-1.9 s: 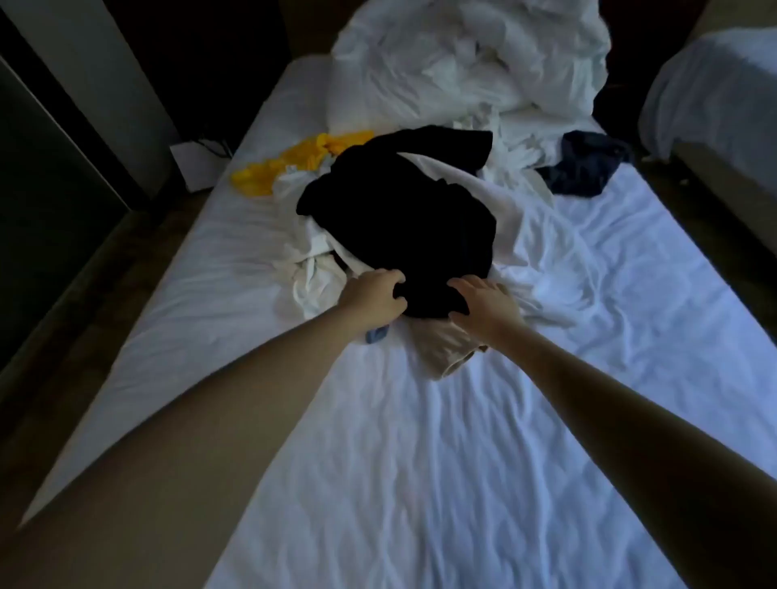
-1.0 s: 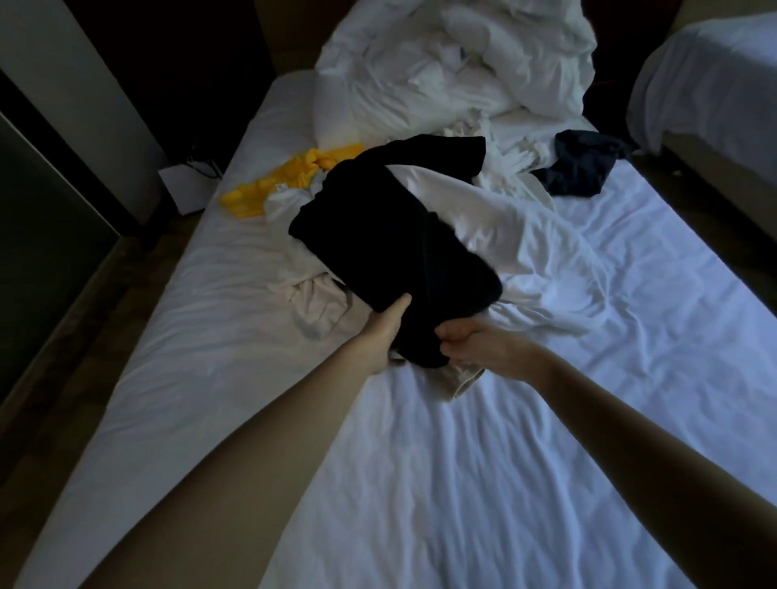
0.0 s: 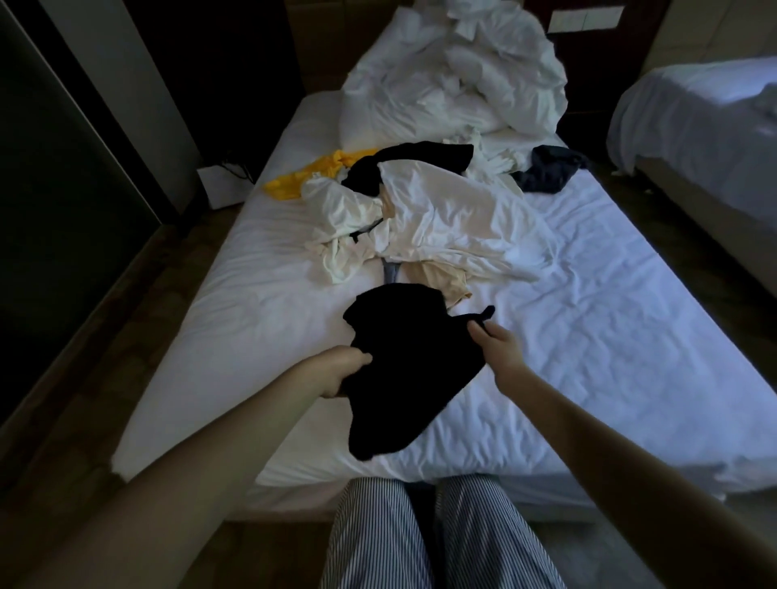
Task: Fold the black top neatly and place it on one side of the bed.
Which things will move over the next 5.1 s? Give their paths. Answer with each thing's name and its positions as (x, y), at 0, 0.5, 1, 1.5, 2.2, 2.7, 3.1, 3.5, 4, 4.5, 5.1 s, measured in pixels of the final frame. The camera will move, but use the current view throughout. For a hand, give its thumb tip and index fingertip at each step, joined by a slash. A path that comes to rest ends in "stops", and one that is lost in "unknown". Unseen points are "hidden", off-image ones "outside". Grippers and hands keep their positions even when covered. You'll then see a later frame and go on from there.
black top: (407, 362) (444, 404) (440, 373) (458, 356) (391, 375) (381, 390) (380, 364) (370, 361) (358, 344) (418, 377) (471, 377)
left hand: (372, 359)/(377, 366) (450, 335)/(452, 337) (422, 293)/(442, 280) (468, 305)/(468, 277) (348, 275)/(364, 288) (359, 293)/(370, 312) (330, 303)/(339, 298) (400, 243)/(408, 237) (315, 231)/(326, 242) (490, 279)/(470, 296) (385, 404)/(378, 386)
right hand: (469, 324)/(466, 331) (448, 323)/(443, 320) (479, 293)/(487, 310) (453, 262)/(474, 271) (428, 341)/(443, 352) (405, 373)/(393, 368) (435, 290)/(439, 292) (406, 240)/(407, 208) (433, 287)/(416, 282) (425, 323)/(425, 303) (508, 288)/(510, 291)

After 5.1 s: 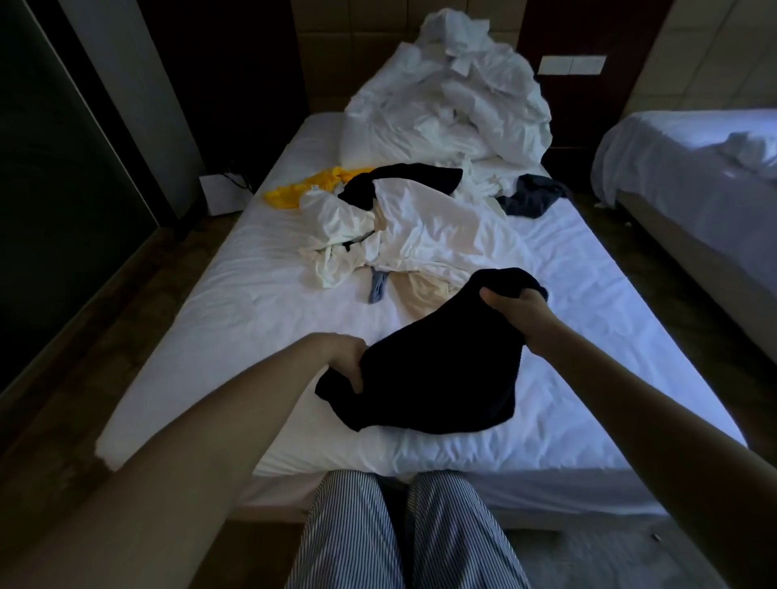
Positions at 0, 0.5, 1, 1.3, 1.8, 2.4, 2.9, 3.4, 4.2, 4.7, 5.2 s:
black top: (443, 370) (408, 346) (431, 329) (430, 348) (426, 339) (437, 334) (426, 357) (415, 235) (424, 171) (414, 441) (390, 387)
left hand: (364, 393)/(358, 377) (413, 284)/(395, 283) (408, 302)/(418, 310) (407, 241)/(418, 247) (399, 209)/(392, 211) (361, 222)/(355, 233) (325, 297)/(324, 293) (332, 118)/(337, 130) (298, 46)/(302, 64) (276, 424)/(285, 424) (296, 336)/(304, 345)
right hand: (478, 291)/(481, 294) (417, 336)/(453, 278) (460, 252)/(455, 258) (458, 255)/(450, 274) (469, 267)/(458, 272) (502, 290)/(501, 281) (508, 308)/(516, 315) (509, 127)/(522, 149) (568, 58)/(588, 73) (574, 468)/(542, 438) (478, 329)/(488, 344)

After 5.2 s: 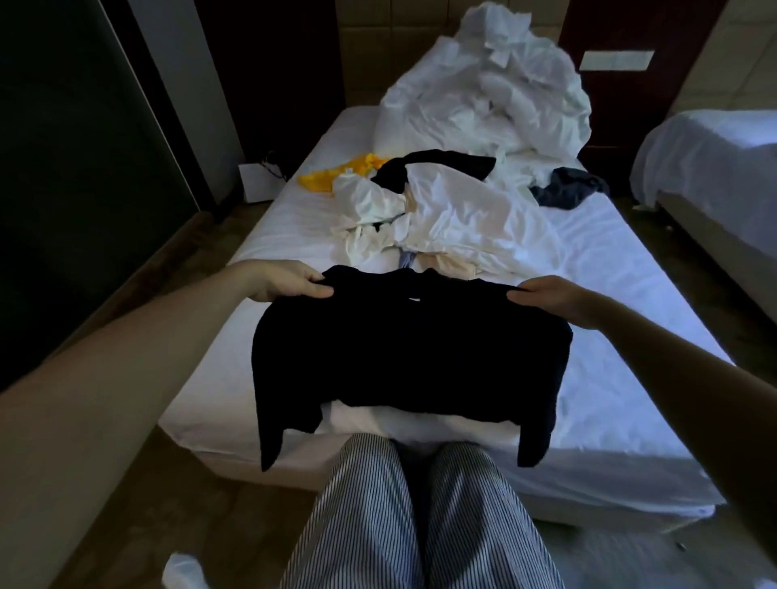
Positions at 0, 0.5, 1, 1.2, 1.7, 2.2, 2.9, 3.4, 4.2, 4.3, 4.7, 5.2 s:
black top: (415, 346) (410, 331) (414, 347) (419, 349) (424, 352) (423, 343) (420, 346) (416, 343) (423, 342) (422, 339) (424, 340) (407, 299)
left hand: (329, 291)/(335, 300) (355, 257)/(346, 253) (391, 308)/(392, 296) (403, 282)/(404, 282) (451, 289)/(436, 286) (443, 281)/(447, 279) (393, 290)/(389, 279) (355, 277)/(354, 280) (420, 317)/(412, 289) (418, 314)/(405, 306) (416, 311)/(410, 310) (404, 237)/(401, 246)
right hand: (505, 295)/(515, 311) (470, 258)/(475, 257) (439, 289)/(441, 282) (472, 278)/(474, 288) (457, 292)/(455, 293) (477, 272)/(479, 286) (465, 332)/(451, 309) (476, 276)/(476, 284) (409, 361)/(429, 353) (418, 355)/(431, 349) (412, 369)/(436, 395) (475, 295)/(466, 296)

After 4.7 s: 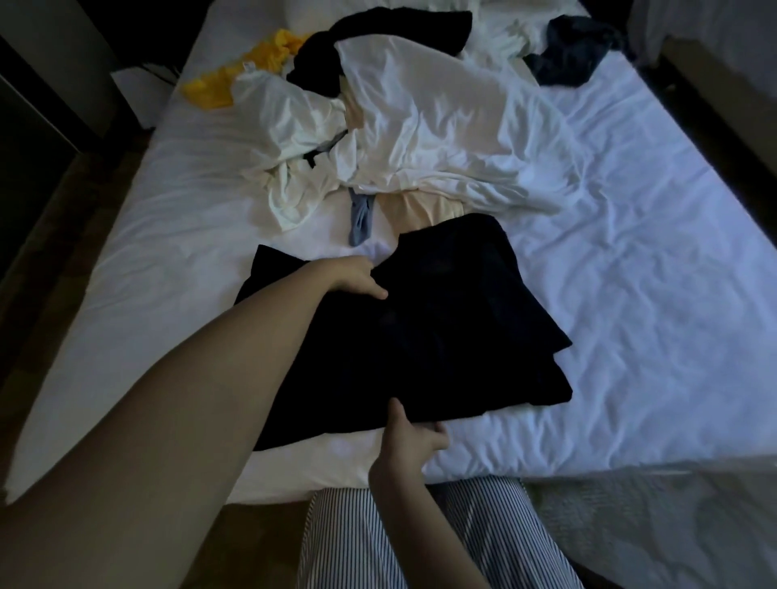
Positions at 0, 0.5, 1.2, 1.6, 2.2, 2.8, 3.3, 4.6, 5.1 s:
black top: (407, 340) (372, 311) (395, 280) (400, 207) (402, 383) (400, 461) (396, 379) (396, 347) (401, 350)
left hand: (388, 296)/(380, 289) (348, 201)/(346, 214) (280, 189)/(275, 196) (262, 59)/(262, 70) (276, 381)/(280, 375) (275, 569)/(291, 548) (284, 338)/(284, 338) (320, 324)/(287, 303) (340, 350)/(308, 335)
right hand: (396, 399)/(434, 419) (485, 297)/(468, 297) (536, 179)/(543, 188) (551, 43)/(542, 51) (565, 339)/(559, 343) (569, 515)/(538, 501) (513, 315)/(511, 306) (463, 314)/(501, 288) (454, 350)/(461, 348)

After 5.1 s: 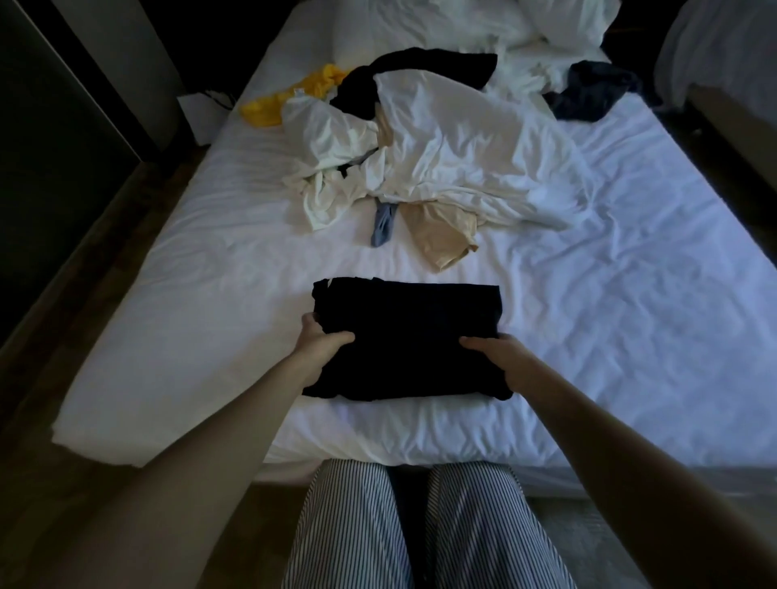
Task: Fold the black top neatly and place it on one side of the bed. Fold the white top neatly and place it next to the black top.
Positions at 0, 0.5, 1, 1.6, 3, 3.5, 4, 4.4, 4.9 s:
black top: (409, 340) (533, 310) (645, 339) (655, 337) stops
white top: (471, 155) (471, 155) (471, 155) (471, 155) (478, 168) (460, 242) (438, 322) (434, 313) (443, 311)
left hand: (354, 333)/(326, 319) (486, 279)/(471, 250) (597, 280)/(596, 229) (509, 257)/(498, 237) (468, 253)/(472, 248) (399, 320)/(404, 325) (320, 431)/(346, 420) (428, 458)/(411, 407) (453, 440)/(454, 410)
right hand: (458, 340)/(465, 342) (624, 325)/(622, 324) (711, 382)/outside (591, 297)/(594, 286) (455, 260)/(449, 251) (508, 279)/(492, 296) (507, 444)/(514, 413) (473, 426)/(477, 434) (404, 441)/(425, 403)

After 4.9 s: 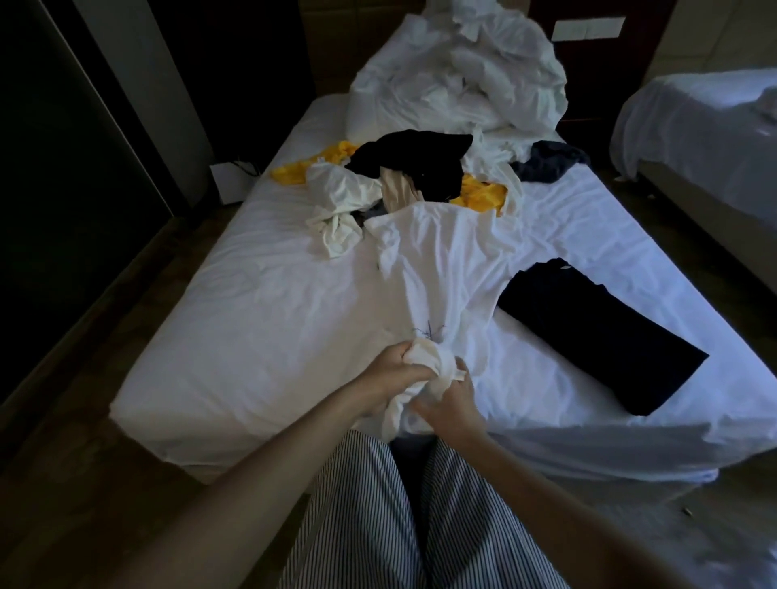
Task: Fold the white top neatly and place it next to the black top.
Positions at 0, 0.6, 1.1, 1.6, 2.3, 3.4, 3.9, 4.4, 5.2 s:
white top: (431, 298) (433, 308) (449, 289) (448, 272) (438, 319) (444, 297) (456, 302) (452, 280) (409, 245)
left hand: (438, 374)/(439, 354) (357, 346)/(345, 339) (331, 325)/(311, 322) (311, 267)/(314, 267) (323, 277)/(328, 277) (397, 231)/(399, 223) (444, 251)/(443, 238) (442, 233)/(442, 233) (361, 155)/(354, 168)
right hand: (403, 387)/(419, 368) (538, 336)/(526, 325) (542, 276)/(559, 294) (568, 241)/(594, 269) (529, 257)/(535, 272) (457, 244)/(449, 245) (421, 316)/(416, 325) (428, 315)/(431, 314) (493, 226)/(489, 227)

